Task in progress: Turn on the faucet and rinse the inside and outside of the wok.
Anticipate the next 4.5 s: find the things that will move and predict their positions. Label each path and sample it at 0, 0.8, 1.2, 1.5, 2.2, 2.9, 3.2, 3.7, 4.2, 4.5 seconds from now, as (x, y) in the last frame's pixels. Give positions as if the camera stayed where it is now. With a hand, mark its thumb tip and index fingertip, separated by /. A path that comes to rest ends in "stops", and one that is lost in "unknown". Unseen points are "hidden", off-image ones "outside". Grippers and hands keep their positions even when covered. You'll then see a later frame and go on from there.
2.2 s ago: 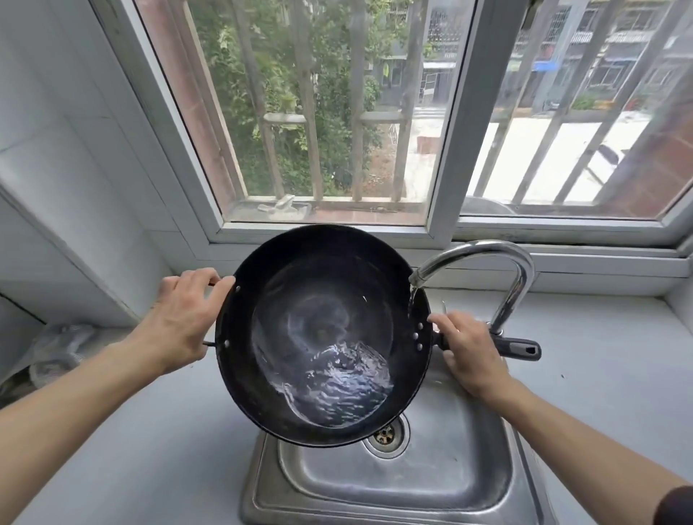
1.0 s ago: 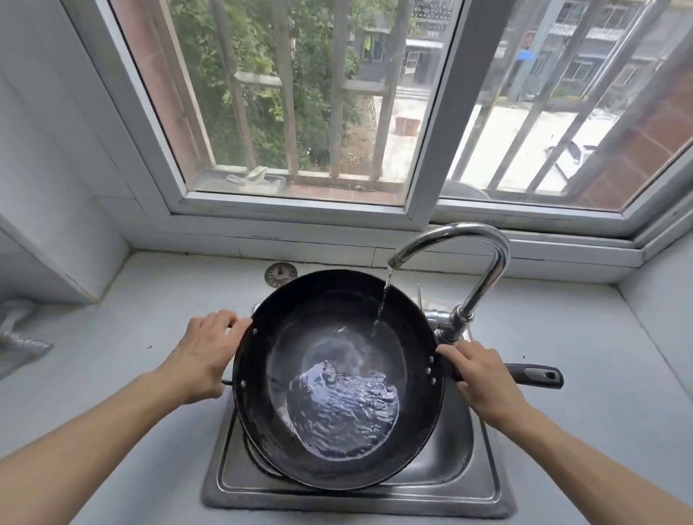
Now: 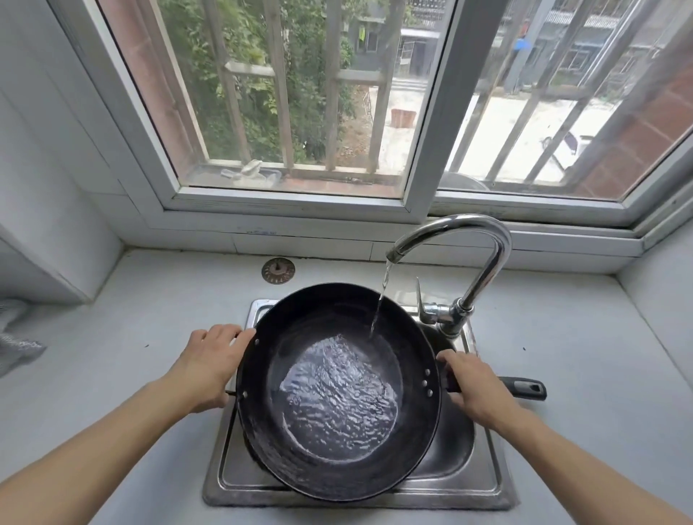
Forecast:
black wok with long handle: (338, 391) (342, 376) (346, 351) (347, 357) (361, 325) (384, 332) (405, 334) (413, 343) (385, 334) (361, 332)
left hand: (234, 391)/(256, 325) (242, 331)/(252, 320) (240, 333)/(241, 328) (240, 351)/(237, 345) (274, 322)/(249, 329) (278, 333)/(279, 317) (299, 314)/(303, 298) (313, 307)/(319, 290) (278, 317)/(283, 297) (254, 326)/(253, 309)
right hand: (448, 391)/(436, 360) (450, 387)/(437, 353) (447, 382)/(433, 343) (453, 392)/(442, 353) (476, 376)/(468, 356) (488, 392)/(488, 373) (497, 410)/(498, 392) (496, 427)/(496, 406) (481, 405)/(489, 394) (465, 385)/(472, 374)

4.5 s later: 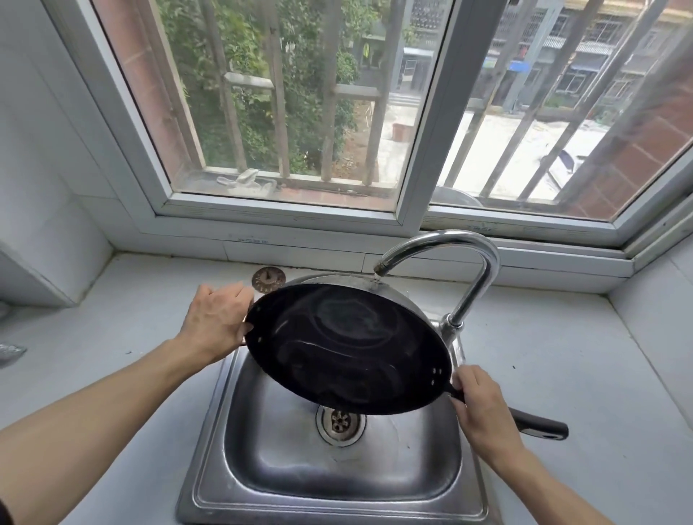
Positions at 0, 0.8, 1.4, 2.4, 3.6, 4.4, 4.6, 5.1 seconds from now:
black wok with long handle: (348, 345) (314, 338) (315, 341) (318, 393) (325, 414) (340, 392) (340, 385) (341, 383)
left hand: (239, 336)/(238, 319) (215, 355)/(203, 349) (215, 362)/(202, 352) (214, 343)/(225, 324) (223, 410)/(225, 415) (235, 401)/(233, 381) (232, 387)/(232, 366) (233, 365)/(235, 352)
right hand: (452, 403)/(459, 392) (439, 357)/(439, 342) (437, 366)/(440, 349) (442, 388)/(427, 350) (425, 450)/(420, 397) (458, 389)/(450, 369) (466, 375)/(456, 356) (468, 393)/(453, 355)

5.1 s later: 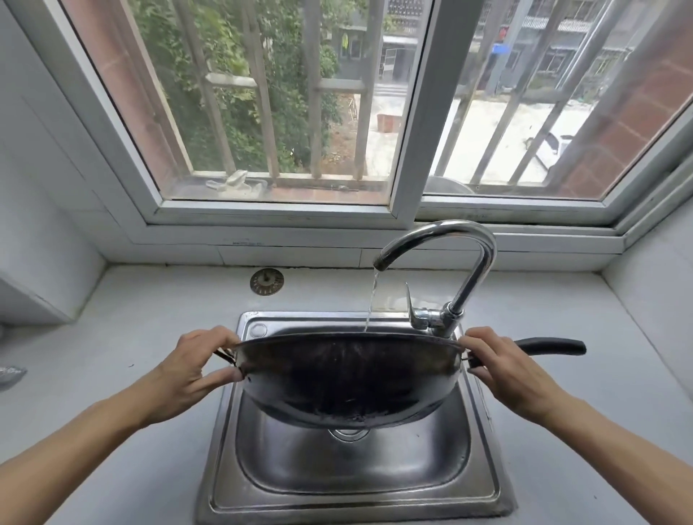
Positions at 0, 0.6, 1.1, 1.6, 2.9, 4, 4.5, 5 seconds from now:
black wok with long handle: (349, 380) (355, 369) (355, 366) (356, 356) (355, 341) (353, 342) (337, 336) (327, 335)
left hand: (240, 371)/(241, 358) (261, 356)/(258, 352) (271, 343)/(266, 340) (277, 328)/(272, 327) (258, 342)/(263, 314) (260, 318)/(260, 313) (237, 322)/(237, 314) (228, 327)/(225, 323)
right hand: (474, 379)/(457, 343) (462, 387)/(445, 359) (452, 389)/(436, 362) (456, 384)/(439, 340) (449, 378)/(439, 328) (456, 375)/(442, 329) (421, 342)/(425, 340) (435, 350)/(422, 305)

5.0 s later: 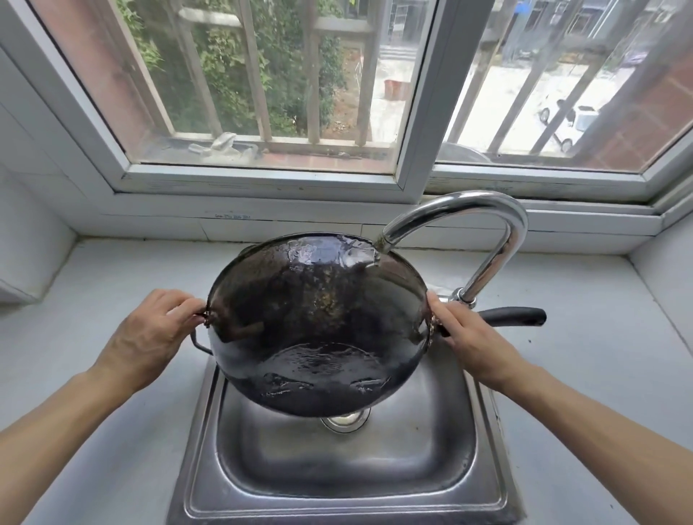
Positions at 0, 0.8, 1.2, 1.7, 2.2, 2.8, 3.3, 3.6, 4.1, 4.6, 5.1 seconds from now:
black wok with long handle: (318, 325) (334, 335) (383, 340) (407, 341) (376, 358) (335, 411) (325, 400) (330, 410) (329, 409) (328, 413) (332, 408)
left hand: (201, 314)/(201, 309) (217, 314)/(222, 308) (277, 296)/(276, 294) (303, 287)/(303, 285) (257, 321)/(251, 316) (198, 378)/(183, 377) (196, 376)/(179, 380) (200, 401)/(191, 403) (191, 426)/(192, 398) (199, 400)/(222, 343) (162, 454)/(195, 380)
right hand: (441, 342)/(429, 291) (462, 362)/(443, 306) (504, 395)/(498, 331) (523, 412)/(521, 347) (508, 387)/(502, 342) (497, 393)/(481, 374) (468, 389)/(450, 371) (477, 410)/(456, 392) (468, 429)/(461, 399) (444, 395)/(443, 360) (388, 311)/(395, 276)

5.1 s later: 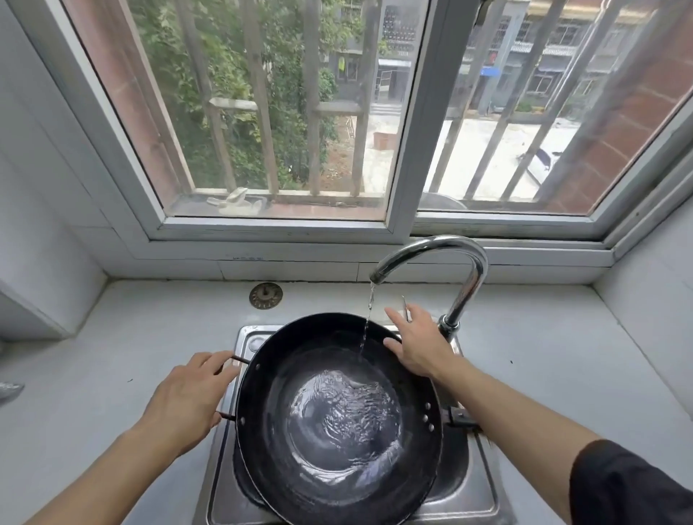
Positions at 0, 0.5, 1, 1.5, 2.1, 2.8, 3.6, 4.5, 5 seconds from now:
black wok with long handle: (339, 422) (341, 421) (341, 423) (338, 423) (335, 395) (329, 338) (328, 337) (330, 343) (329, 336)
left hand: (192, 464)/(221, 398) (229, 406)/(246, 359) (221, 414)/(253, 337) (226, 419)/(265, 345) (195, 429)/(235, 347) (206, 368)/(227, 315) (209, 376)/(226, 320) (180, 360)/(188, 325) (162, 354)/(160, 317)
right hand: (385, 335)/(390, 305) (391, 317)/(409, 294) (427, 413)/(414, 357) (461, 423)/(433, 379) (467, 407)/(435, 361) (449, 374)/(428, 338) (447, 371)/(428, 336) (472, 381)/(463, 362) (490, 378)/(483, 356)

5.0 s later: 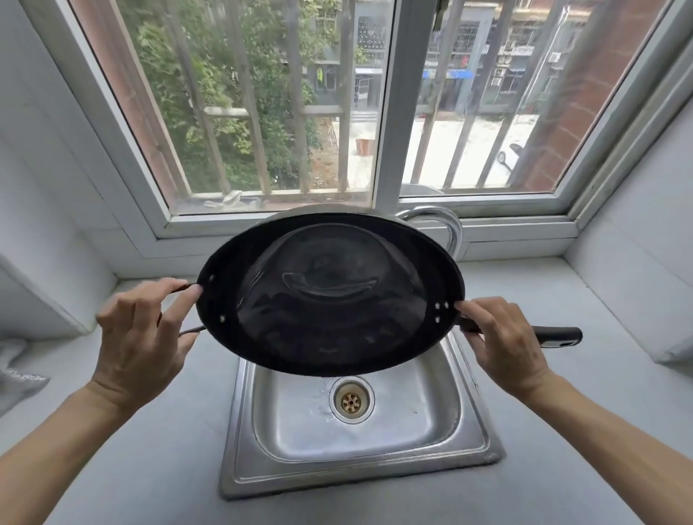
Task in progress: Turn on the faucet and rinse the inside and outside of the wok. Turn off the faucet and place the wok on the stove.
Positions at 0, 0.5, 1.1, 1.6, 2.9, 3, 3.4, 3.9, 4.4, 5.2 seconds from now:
black wok with long handle: (330, 292) (321, 307) (321, 354) (502, 401) outside outside outside outside outside outside
left hand: (189, 319)/(189, 282) (174, 359)/(190, 295) (176, 410)/(203, 333) (315, 405)/(355, 322) outside outside outside outside outside outside
right hand: (468, 320)/(460, 299) (470, 324)/(452, 289) (484, 344)/(473, 329) outside outside outside outside outside outside outside

